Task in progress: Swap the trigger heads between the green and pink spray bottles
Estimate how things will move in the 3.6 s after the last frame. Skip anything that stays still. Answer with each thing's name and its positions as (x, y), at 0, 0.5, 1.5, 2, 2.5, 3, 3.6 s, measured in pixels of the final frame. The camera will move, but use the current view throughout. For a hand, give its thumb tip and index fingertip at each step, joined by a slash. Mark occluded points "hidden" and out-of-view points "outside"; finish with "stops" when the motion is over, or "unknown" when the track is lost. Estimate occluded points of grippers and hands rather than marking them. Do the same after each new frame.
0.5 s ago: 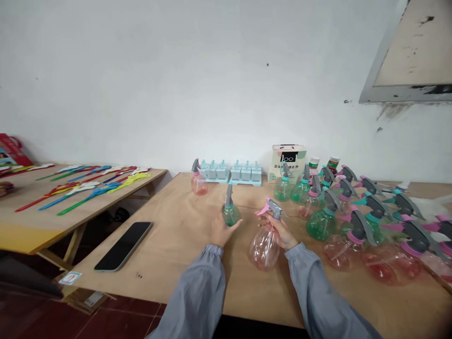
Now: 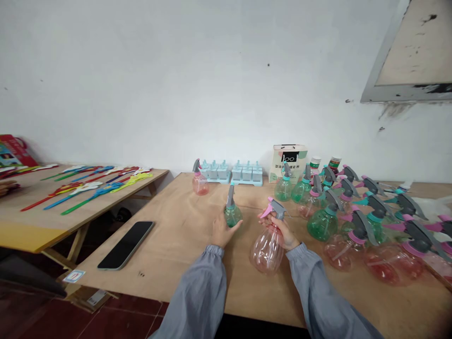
pink spray bottle: (268, 244) (266, 243) (266, 241) (287, 219) (288, 216) (288, 208) (289, 205)
right hand: (271, 217)/(265, 216) (269, 218)/(266, 216) (269, 217)/(266, 216) (278, 208)/(283, 206) (279, 214)/(296, 201) (281, 217)/(299, 207) (280, 214)/(299, 204)

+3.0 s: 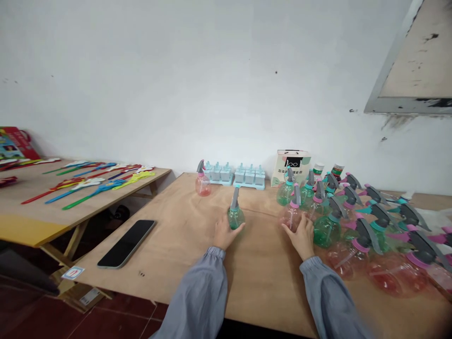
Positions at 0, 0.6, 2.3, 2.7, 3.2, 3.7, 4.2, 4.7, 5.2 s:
green spray bottle: (236, 215) (236, 216) (262, 233) (265, 236) (267, 241) (270, 244) (267, 249) (267, 248) (290, 234)
pink spray bottle: (203, 184) (203, 184) (206, 186) (216, 204) (227, 217) stops
left hand: (242, 223)/(230, 207) (244, 225)/(232, 207) (213, 183)/(209, 172) (223, 207)/(215, 191) (232, 220)/(230, 207) (234, 222)/(234, 211) stops
right hand: (284, 222)/(302, 213) (283, 219)/(302, 210) (261, 224)/(263, 209) (260, 218)/(261, 216) (271, 216)/(265, 212) (274, 219)/(265, 213) (269, 226)/(263, 222) (268, 225)/(266, 221) (293, 216)/(296, 209)

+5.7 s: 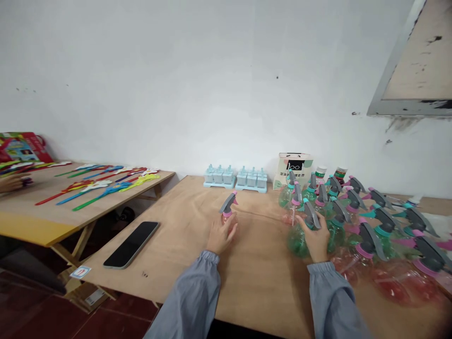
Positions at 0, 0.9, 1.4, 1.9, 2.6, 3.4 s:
pink spray bottle: (228, 219) (228, 219) (228, 224) (229, 225) (240, 241) (242, 243)
left hand: (234, 224)/(235, 213) (234, 225)/(237, 217) (231, 231)/(229, 224) (231, 213)/(223, 201) (236, 221)/(234, 216) (238, 224)/(239, 216)
right hand: (298, 216)/(309, 212) (299, 228)/(310, 224) (295, 228)/(310, 223) stops

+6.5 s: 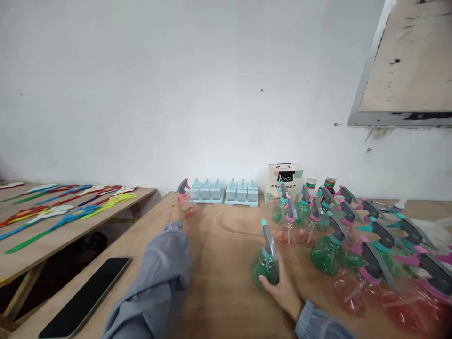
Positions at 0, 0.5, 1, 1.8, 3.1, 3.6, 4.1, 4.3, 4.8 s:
pink spray bottle: (288, 228) (288, 228) (288, 228) (288, 236) (284, 243) stops
green spray bottle: (266, 264) (259, 262) (252, 268) (238, 274) (233, 275) (232, 276) (228, 269) stops
right hand: (261, 273)/(269, 249) (251, 284)/(264, 248) (255, 286)/(261, 252) (279, 244)/(291, 229) (277, 253)/(287, 234) (277, 252)/(289, 235) (275, 253)/(285, 236) stops

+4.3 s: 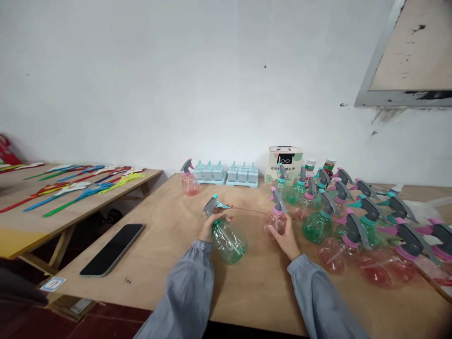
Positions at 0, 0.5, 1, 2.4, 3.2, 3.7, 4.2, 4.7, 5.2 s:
pink spray bottle: (277, 218) (276, 218) (277, 218) (276, 218) (275, 218) (274, 220) (272, 221) (252, 229) (237, 230)
green spray bottle: (227, 236) (227, 236) (228, 236) (183, 215) hidden hidden hidden (177, 191) (177, 191)
left hand: (221, 213)/(223, 209) (221, 213)/(222, 209) (220, 212)/(222, 208) (186, 198)/(183, 197) unknown
right hand: (269, 225)/(280, 212) (268, 226)/(279, 213) (268, 226)/(279, 213) (268, 226)/(278, 213) (267, 226)/(278, 213) (267, 226)/(278, 214) (264, 230)/(275, 215) (244, 238)/(254, 217) (271, 187)/(286, 184)

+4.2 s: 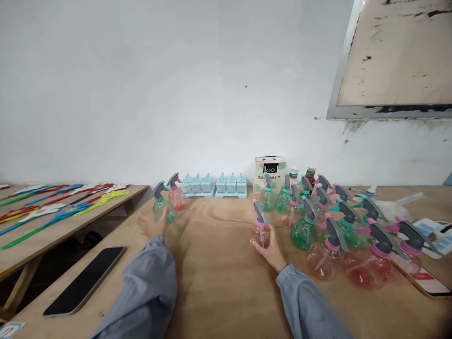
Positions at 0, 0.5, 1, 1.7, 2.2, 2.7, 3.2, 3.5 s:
pink spray bottle: (261, 232) (240, 241) (224, 244) (229, 246) (229, 252) (231, 258) (229, 260) (228, 256)
green spray bottle: (267, 197) (267, 197) (266, 194) (263, 215) (261, 232) stops
right hand: (253, 241)/(263, 224) (233, 252)/(243, 229) (259, 197)/(272, 192) (259, 220)/(271, 209) (260, 239)/(270, 223) stops

